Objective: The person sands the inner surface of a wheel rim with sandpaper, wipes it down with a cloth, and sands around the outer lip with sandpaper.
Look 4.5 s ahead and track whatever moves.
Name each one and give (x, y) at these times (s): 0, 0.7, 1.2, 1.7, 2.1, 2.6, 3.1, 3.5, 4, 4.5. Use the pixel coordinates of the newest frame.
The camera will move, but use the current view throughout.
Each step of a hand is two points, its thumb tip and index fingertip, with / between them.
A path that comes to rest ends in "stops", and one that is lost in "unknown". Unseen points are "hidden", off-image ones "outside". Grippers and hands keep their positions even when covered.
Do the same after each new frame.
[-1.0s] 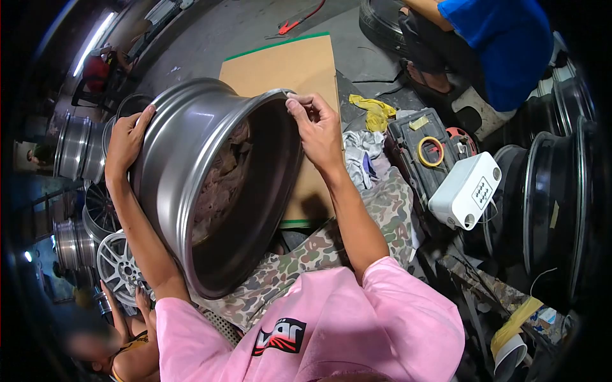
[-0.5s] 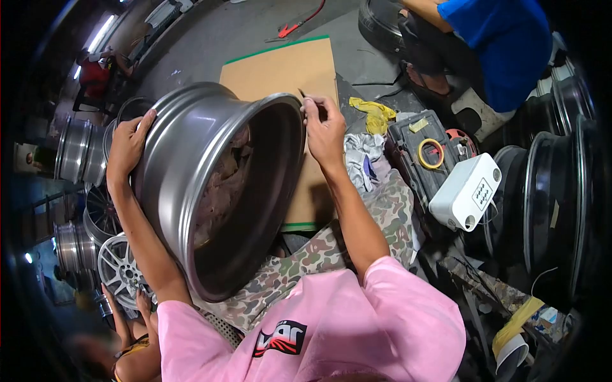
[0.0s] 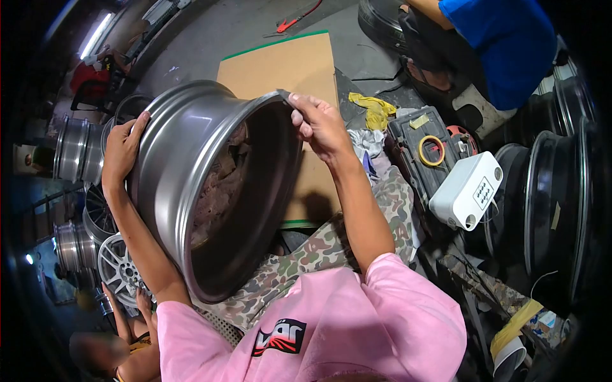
purple sandpaper pad: (369, 167) (369, 167) (369, 162) (359, 136) (300, 100) (289, 89) (286, 94) (285, 98) (282, 92) (283, 90)
left hand: (145, 115)/(146, 127) (145, 113)/(147, 122) (152, 96)/(152, 106) (147, 110)/(146, 122) stops
right hand: (294, 97)/(291, 106) (413, 124)/(417, 127) (371, 153)/(378, 151) (363, 139)/(358, 127) (285, 104)/(290, 86) (301, 95)/(293, 90) (298, 103)/(290, 93) (297, 100)/(290, 99) (292, 87)/(289, 88) (295, 92)/(288, 91)

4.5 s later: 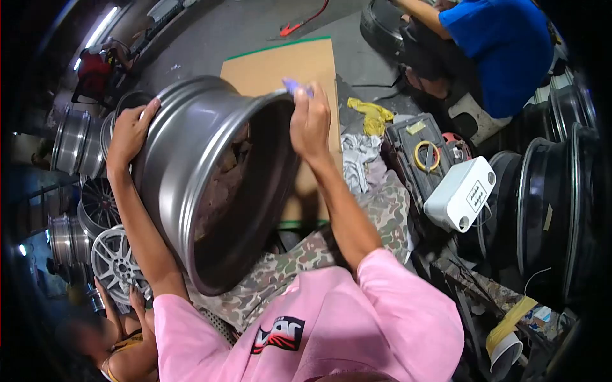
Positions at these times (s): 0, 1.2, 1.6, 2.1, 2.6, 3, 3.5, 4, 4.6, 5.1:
purple sandpaper pad: (295, 88) (310, 95) (298, 92) (294, 92) (285, 94) (289, 87) (291, 87) (286, 88) (285, 85) (295, 87)
right hand: (303, 92)/(295, 91) (317, 96)/(311, 107) (306, 95)/(299, 92) (304, 92)/(299, 99) (297, 91)/(291, 95) (298, 82)/(291, 85) (296, 86)/(287, 88) (291, 87)/(282, 91) (292, 78)/(287, 88) (301, 83)/(302, 92)

